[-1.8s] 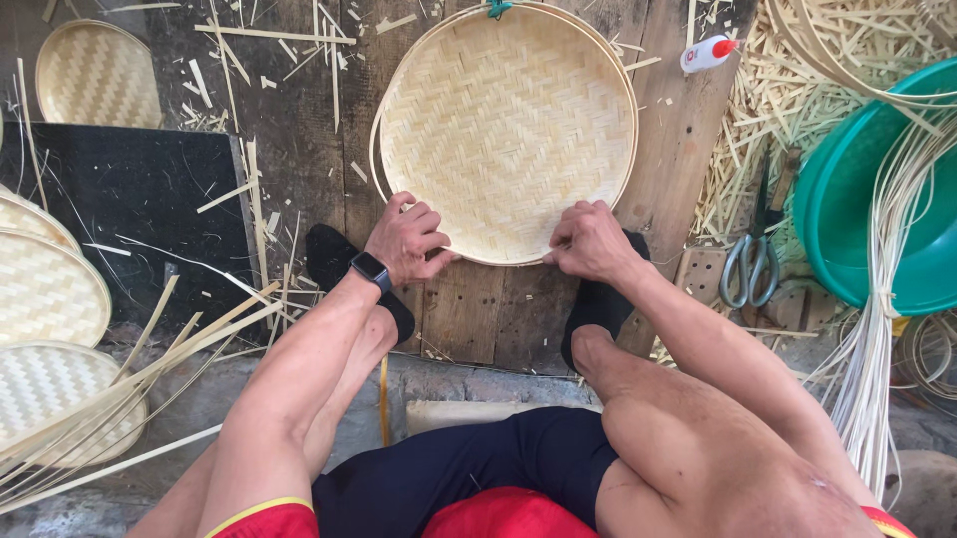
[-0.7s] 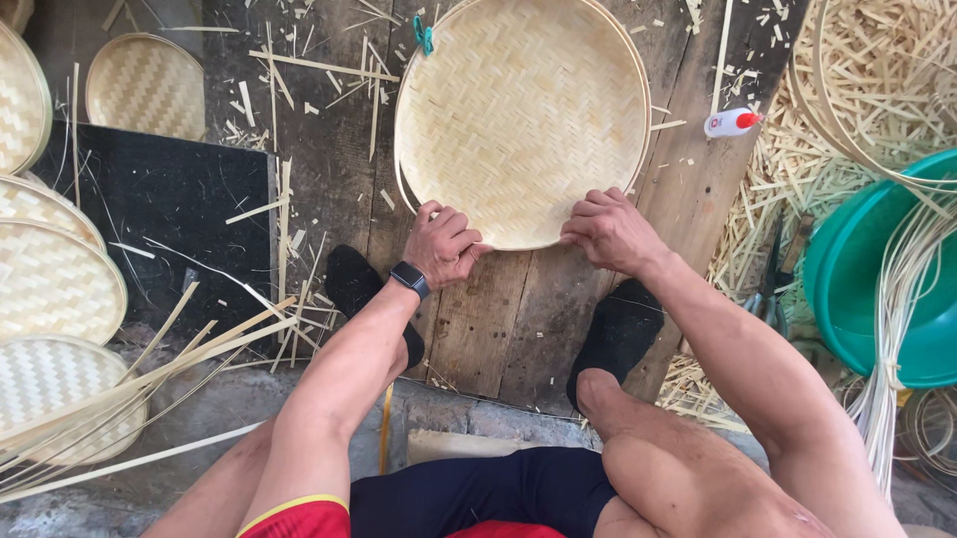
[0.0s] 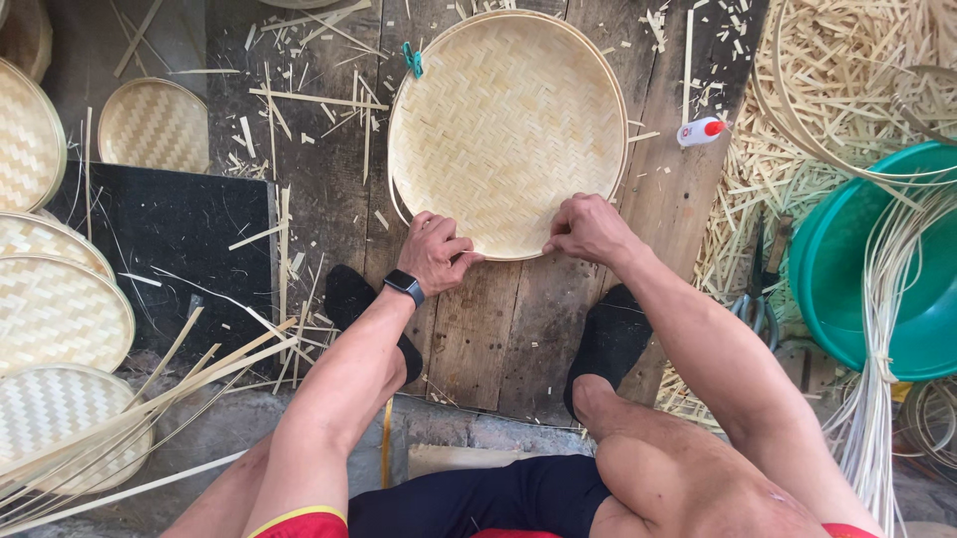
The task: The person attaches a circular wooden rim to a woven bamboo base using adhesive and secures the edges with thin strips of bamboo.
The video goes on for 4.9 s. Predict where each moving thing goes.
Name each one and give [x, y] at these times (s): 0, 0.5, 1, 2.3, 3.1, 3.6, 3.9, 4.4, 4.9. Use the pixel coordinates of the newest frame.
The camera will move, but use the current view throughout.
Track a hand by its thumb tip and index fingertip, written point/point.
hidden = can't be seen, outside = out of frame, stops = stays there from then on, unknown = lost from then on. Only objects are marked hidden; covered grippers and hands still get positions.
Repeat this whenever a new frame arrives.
round woven bamboo tray with rim: [508, 134] [513, 140] [503, 161] [494, 160] [506, 163] [498, 159] [495, 150] stops
green plastic clip: [413, 60] [420, 51] [395, 108] stops
left hand: [480, 257]/[467, 253] [481, 256]/[460, 246] [465, 280]/[440, 262] [465, 275]/[439, 263] [471, 274]/[446, 264] [477, 276]/[452, 266] [477, 274]/[451, 265] [472, 289]/[447, 267] [444, 274]/[427, 256]
right hand: [549, 248]/[558, 236] [557, 235]/[555, 247] [550, 275]/[552, 267] [513, 48]/[546, 49] [610, 109]/[632, 104] [619, 151]/[635, 150] [527, 265]/[531, 257] [516, 279]/[520, 262] [488, 239]/[481, 219]

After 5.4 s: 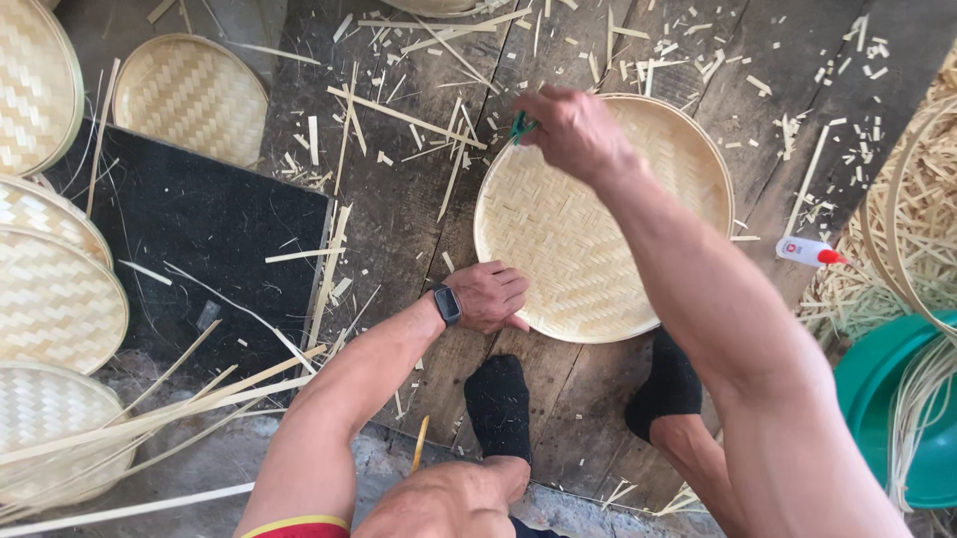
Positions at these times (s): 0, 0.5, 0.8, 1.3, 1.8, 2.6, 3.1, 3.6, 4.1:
round woven bamboo tray with rim: [603, 218] [604, 194] [606, 193] [605, 192] [604, 197] stops
green plastic clip: [520, 127] [472, 197] stops
left hand: [525, 325]/[506, 299] [526, 309]/[527, 302] [516, 306]/[503, 293] [525, 299]/[512, 288] [523, 299]/[509, 289] [516, 314]/[509, 302] [519, 314]/[508, 296] [517, 307]/[505, 293] [521, 300]/[509, 289]
right hand: [526, 142]/[523, 101] [550, 327]/[553, 314] [554, 322]/[558, 319] [558, 316]/[566, 304] [559, 315]/[575, 299] [532, 328]/[539, 328] [535, 325]/[540, 325] [538, 324]/[542, 319] [544, 319]/[545, 310]

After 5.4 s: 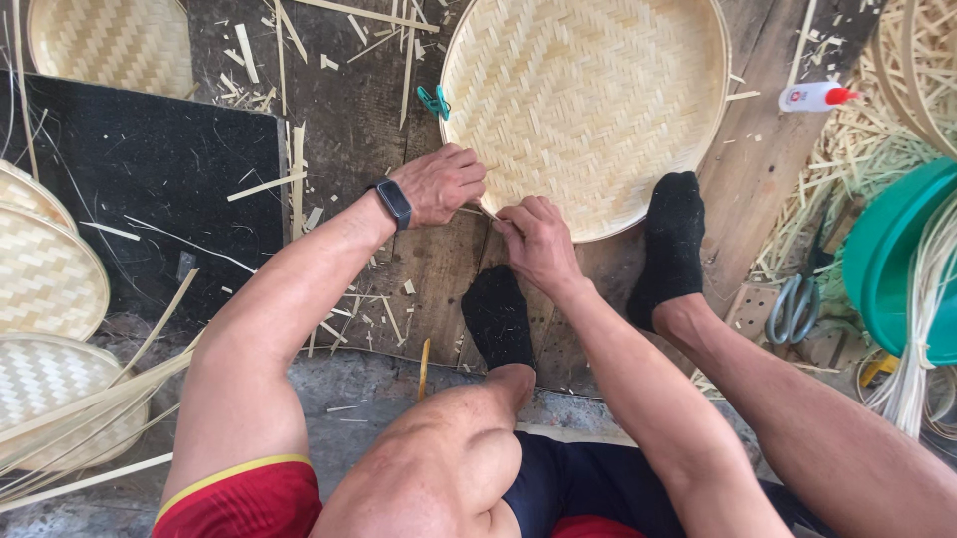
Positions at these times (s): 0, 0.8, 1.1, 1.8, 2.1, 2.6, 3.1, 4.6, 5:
round woven bamboo tray with rim: [585, 102] [590, 99] [591, 96] [576, 98] [595, 113] [586, 112] [598, 104] [564, 97] [571, 87]
green plastic clip: [434, 102] [434, 102] [434, 102] [434, 102] [434, 102] [434, 102] [434, 102] [433, 37] [437, 7]
left hand: [473, 199]/[474, 195] [479, 199]/[480, 188] [479, 193]/[473, 172] [467, 176]/[457, 175] outside [410, 211]/[398, 206] [491, 176]/[487, 184] [445, 138]/[435, 150] [494, 196]/[489, 203]
right hand: [503, 227]/[505, 216] [506, 223]/[512, 218] [520, 234]/[539, 228] [520, 236]/[539, 228] [550, 246]/[559, 236] [542, 245]/[559, 238] [552, 237]/[567, 231] [580, 203]/[585, 198] [575, 234]/[589, 214]

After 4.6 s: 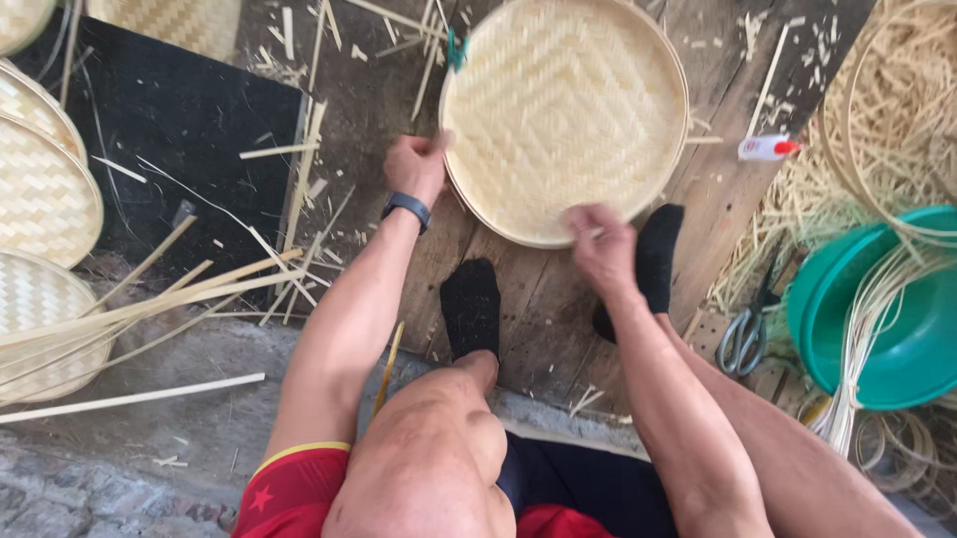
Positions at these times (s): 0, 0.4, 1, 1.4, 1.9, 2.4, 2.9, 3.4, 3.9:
round woven bamboo tray with rim: [564, 120] [571, 113] [578, 110] [603, 94] [652, 222] [687, 264] [603, 168] [606, 152] [657, 164]
green plastic clip: [455, 49] [462, 26] [465, 24] outside [519, 104] outside [525, 45] [525, 45] [601, 26]
left hand: [452, 142]/[441, 153] [489, 204]/[484, 210] [534, 239]/[526, 234] [558, 223]/[559, 208] [625, 284]/[622, 261] [605, 313]/[618, 298] [546, 288]/[564, 269] [556, 268]/[581, 249] [604, 276]/[617, 267]
right hand: [568, 216]/[573, 214] [560, 246]/[574, 230] [562, 237]/[578, 238] [599, 226]/[622, 211] [660, 288]/[704, 269] outside [660, 292]/[661, 284] [648, 251]/[661, 259] [644, 283]/[661, 273]

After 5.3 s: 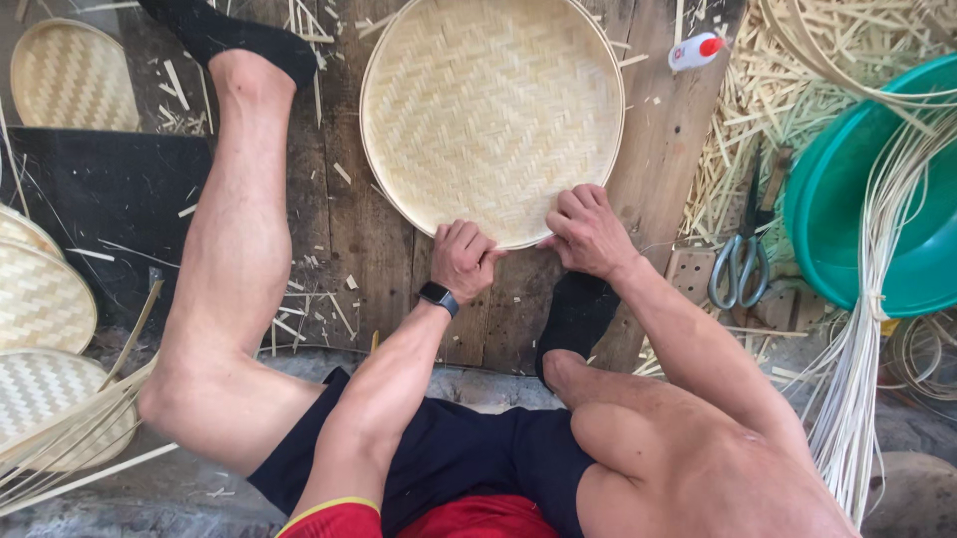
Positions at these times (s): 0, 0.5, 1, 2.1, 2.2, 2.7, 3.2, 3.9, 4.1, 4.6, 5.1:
round woven bamboo tray with rim: [492, 117] [478, 114] [493, 111] [503, 117] [494, 119] [488, 113] [477, 117] [498, 145] [499, 136] [486, 270] [473, 281]
green plastic clip: hidden [563, 4] [626, 63] [626, 164] [608, 184] [642, 190] [638, 165] stops
left hand: [502, 253]/[489, 251] [485, 258]/[481, 236] [510, 252]/[502, 247] [504, 253]/[491, 249] [500, 255]/[490, 248] [489, 252]/[491, 243] [517, 250]/[503, 251] [389, 181]/[373, 163] [382, 198]/[361, 173] [465, 312]/[449, 266] [488, 330]/[484, 309]
right hand: [545, 247]/[555, 229] [586, 200]/[601, 183] [550, 239]/[554, 228] [573, 240]/[581, 220] [599, 230]/[612, 195] [617, 205]/[631, 173] [514, 197]/[538, 196] [604, 173]/[624, 153] [630, 169]/[640, 141] [576, 290]/[590, 210] [530, 316]/[517, 287]

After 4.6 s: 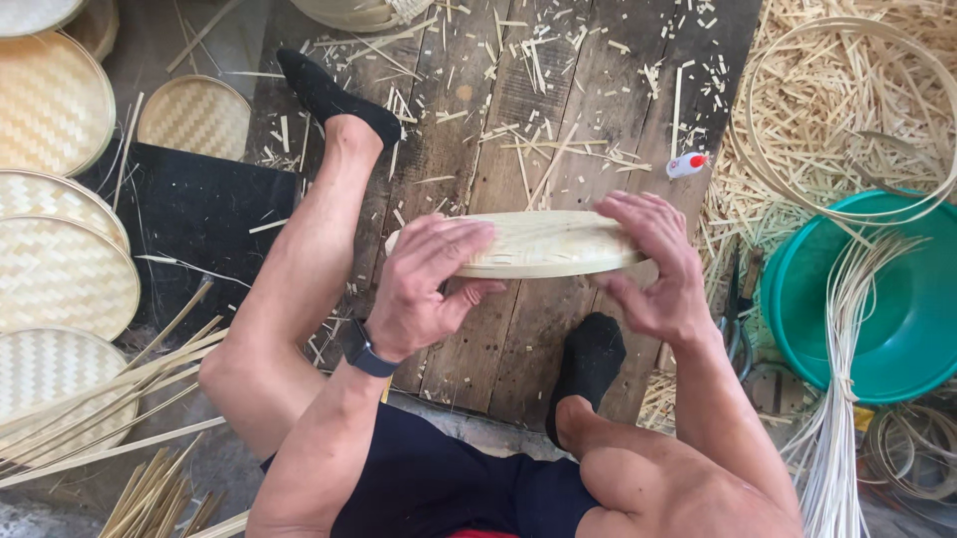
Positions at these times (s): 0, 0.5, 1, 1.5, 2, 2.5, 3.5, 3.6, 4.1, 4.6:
round woven bamboo tray with rim: [519, 244] [510, 245] [518, 209] [508, 242] [508, 242] [498, 223] [585, 137] [587, 136] [501, 172] [489, 183]
white glue bottle with red cap: [686, 164] [686, 164] [686, 164] [686, 164] [686, 164] [686, 164] [576, 253] [576, 255] [637, 228] [646, 208]
left hand: [497, 278]/[495, 229] [516, 285]/[518, 259] [512, 239]/[495, 172] [416, 221]/[411, 213] [415, 267]/[410, 263] [413, 229]/[407, 216] [556, 196]/[544, 142] [562, 198]/[547, 144] [437, 190]/[428, 162] [393, 208]/[388, 188]
right hand: [586, 270]/[601, 209] [548, 285]/[543, 255] [585, 210]/[576, 190] [614, 252]/[631, 234] [594, 273]/[604, 274] [648, 223]/[684, 211] [571, 267]/[573, 241] [571, 267]/[573, 241] [627, 243]/[641, 223] [634, 226]/[650, 201]

